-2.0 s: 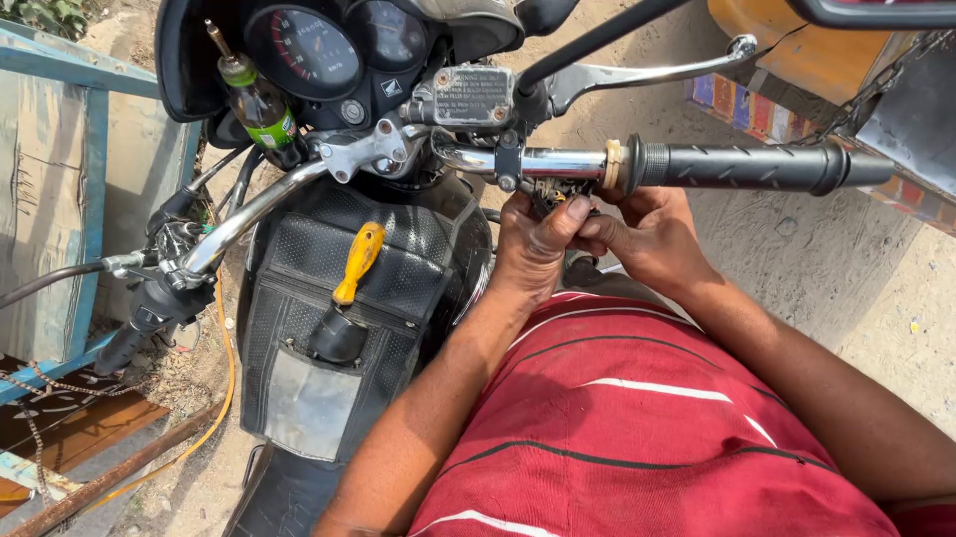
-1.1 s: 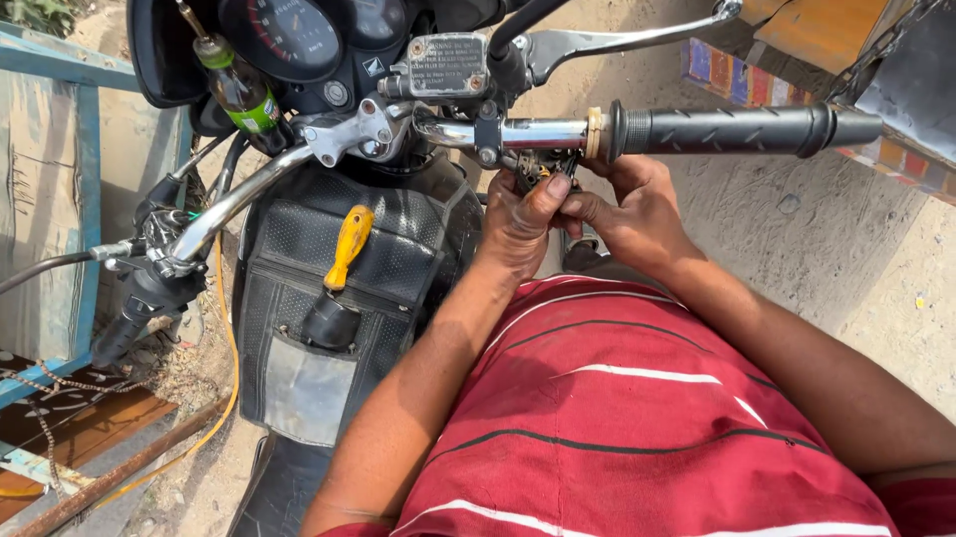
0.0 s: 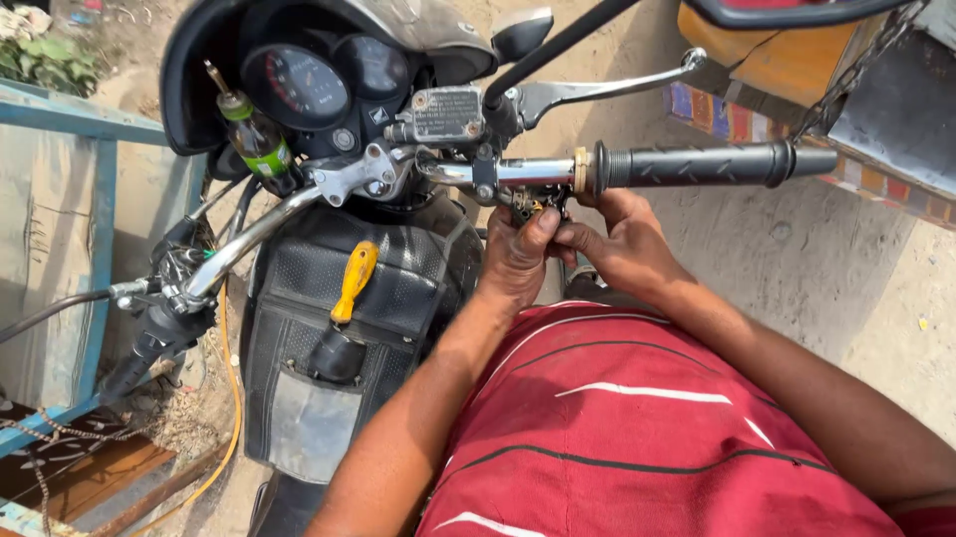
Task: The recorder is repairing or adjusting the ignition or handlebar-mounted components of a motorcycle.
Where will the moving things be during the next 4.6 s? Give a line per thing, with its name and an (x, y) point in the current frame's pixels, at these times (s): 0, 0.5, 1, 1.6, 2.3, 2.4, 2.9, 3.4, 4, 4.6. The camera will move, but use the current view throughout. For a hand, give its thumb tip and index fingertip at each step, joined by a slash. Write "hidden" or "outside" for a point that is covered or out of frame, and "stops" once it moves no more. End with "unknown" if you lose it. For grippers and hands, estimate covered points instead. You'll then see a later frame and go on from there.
black handlebar switch housing: (535, 203) (509, 217) (536, 220) (546, 212) (542, 204) (537, 204) (545, 195) (536, 198) (495, 244) (514, 243)
left hand: (552, 211)/(559, 190) (536, 224)/(540, 218) (530, 242)/(557, 192) (519, 200)/(565, 187) (504, 213)/(539, 176) (503, 212)/(541, 175) (512, 205)/(536, 185) (499, 204)/(529, 195) (476, 232)/(522, 217) (521, 271)/(526, 213)
right hand: (557, 237)/(560, 189) (570, 241)/(565, 238) (600, 225)/(592, 202) (589, 198)/(586, 184) (590, 189)/(588, 175) (572, 179)/(567, 164) (583, 155)/(577, 156) (596, 189)/(582, 161) (551, 232)/(546, 206) (545, 247)/(567, 233)

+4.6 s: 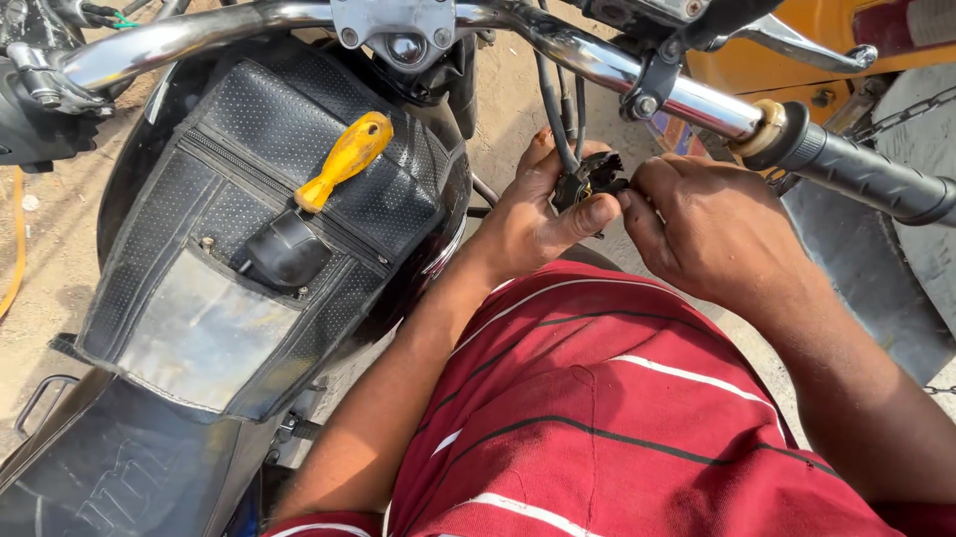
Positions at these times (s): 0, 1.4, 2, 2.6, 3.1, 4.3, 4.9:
black handlebar switch housing: (592, 182) (565, 181) (582, 186) (573, 186) (583, 187) (568, 189) (563, 188)
thin throttle cable wire: hidden (583, 205) (588, 226) (579, 207) (589, 228) (582, 226) (583, 233)
left hand: (609, 218)/(602, 156) (586, 178)/(584, 189) (581, 159)/(586, 182) (584, 164)/(583, 189) (587, 165)/(588, 183) (565, 165)/(572, 189) (558, 162)/(570, 188)
right hand: (624, 204)/(648, 201) (593, 216)/(576, 242) (604, 240)/(618, 275) (583, 221)/(593, 257) (605, 244)/(613, 279) stops

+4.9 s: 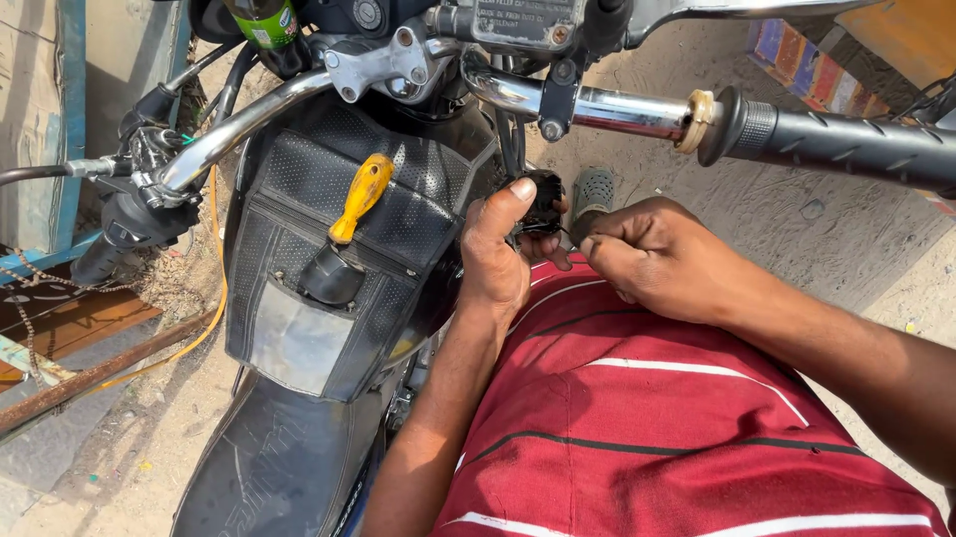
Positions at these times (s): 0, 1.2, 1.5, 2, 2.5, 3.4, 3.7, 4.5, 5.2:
thin throttle cable wire: (571, 240) (557, 212) (555, 212) (561, 239) (559, 216) (571, 230) (568, 234) (554, 213) (564, 222)
right hand: (593, 249)/(612, 284) (566, 230)/(568, 262) (563, 227)/(566, 260) (576, 252)/(587, 290) (571, 232)/(580, 261) (588, 237)/(599, 270) (590, 240)/(601, 278) (561, 220)/(576, 256) (574, 229)/(581, 260)

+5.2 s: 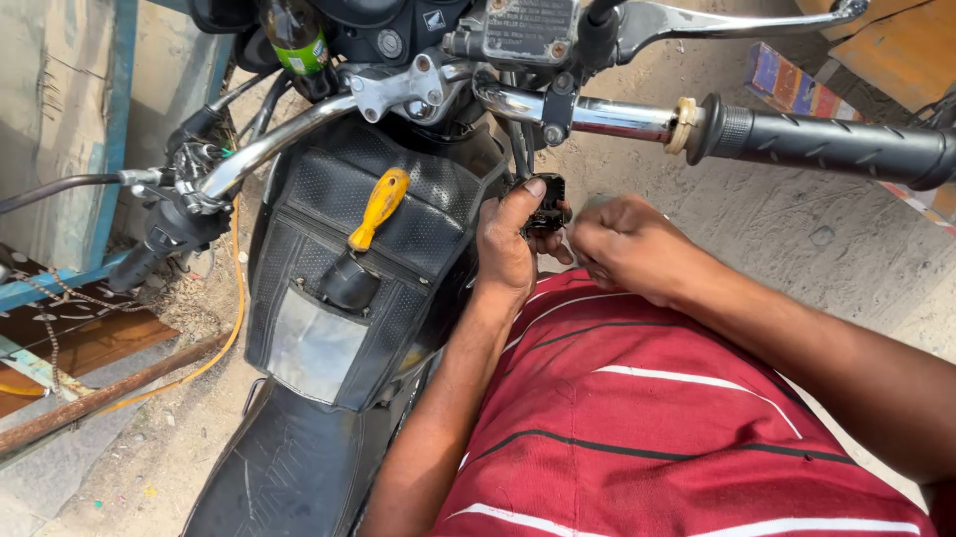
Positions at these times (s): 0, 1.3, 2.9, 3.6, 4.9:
black handlebar switch housing: (547, 204) (549, 216) (551, 214) (560, 216) (572, 209)
left hand: (529, 185)/(557, 199) (534, 188)/(563, 208) (539, 181)/(562, 197) (550, 181)/(574, 204) (562, 180)/(583, 201)

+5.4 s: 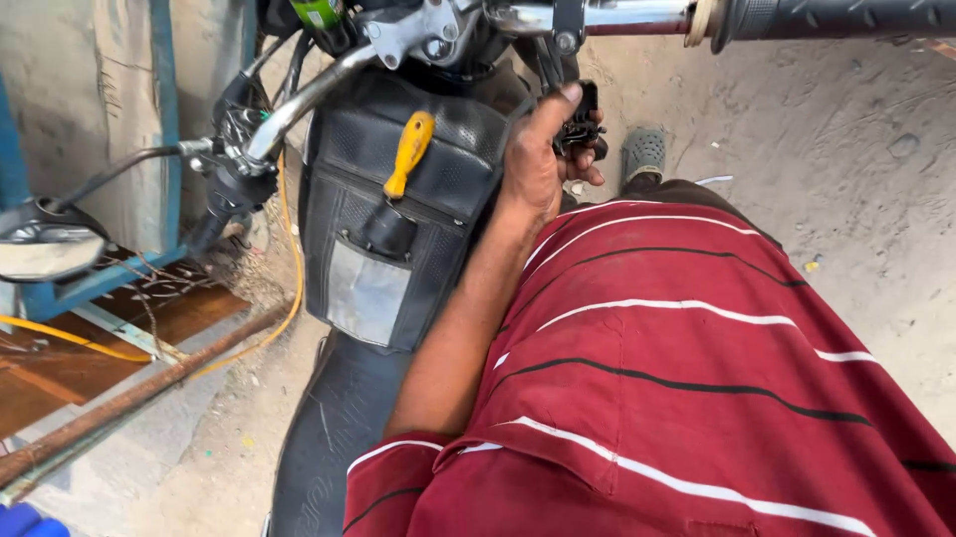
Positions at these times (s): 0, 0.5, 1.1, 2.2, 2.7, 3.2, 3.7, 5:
black handlebar switch housing: (578, 119) (578, 121) (568, 119) (567, 123) (643, 85) (643, 85) (643, 85) (558, 99)
left hand: (566, 97)/(595, 122) (572, 97)/(599, 119) (561, 96)/(583, 122) (555, 96)/(583, 122) (495, 138)/(495, 122) (633, 278)/(700, 198) (579, 124)/(632, 122) (553, 95)/(563, 91)

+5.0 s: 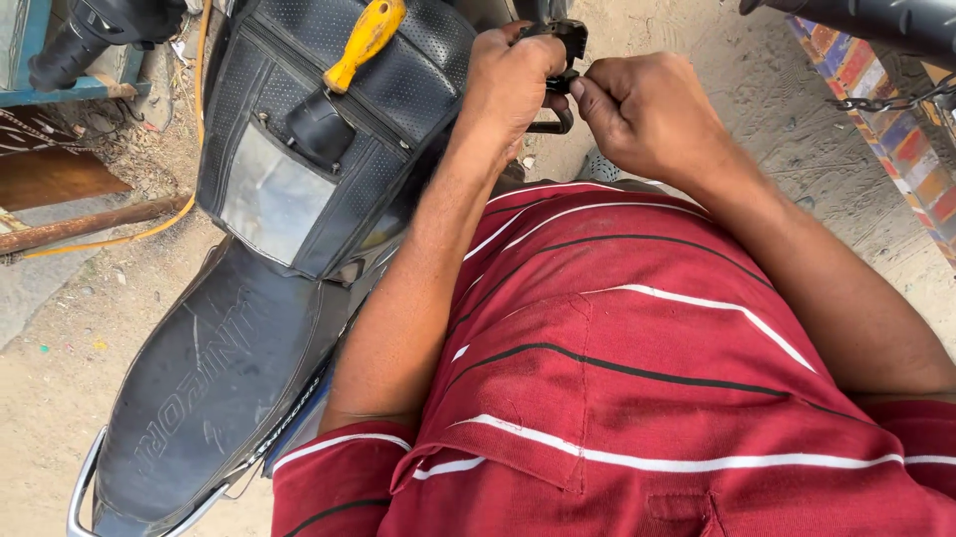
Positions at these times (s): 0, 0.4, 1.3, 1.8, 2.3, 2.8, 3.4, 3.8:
black handlebar switch housing: (560, 52) (567, 52) (581, 38) (572, 39) (576, 48) (572, 46) (570, 49) (589, 50)
thin throttle cable wire: (574, 82) (585, 80) (587, 68) (579, 81) (591, 99) (587, 74) (585, 99) (599, 76)
left hand: (555, 49)/(566, 48) (558, 50)/(567, 52) (568, 47)/(560, 48) (574, 46)/(558, 24) (571, 53)/(551, 30) (567, 58)/(553, 39) (573, 56)/(555, 36) (590, 51)/(573, 52)
right hand: (577, 92)/(600, 105) (596, 84)/(603, 119) (596, 80)/(605, 126) (590, 85)/(602, 131) (599, 101)/(612, 143) (596, 90)/(604, 133) (598, 102)/(612, 146) (606, 97)/(618, 135)

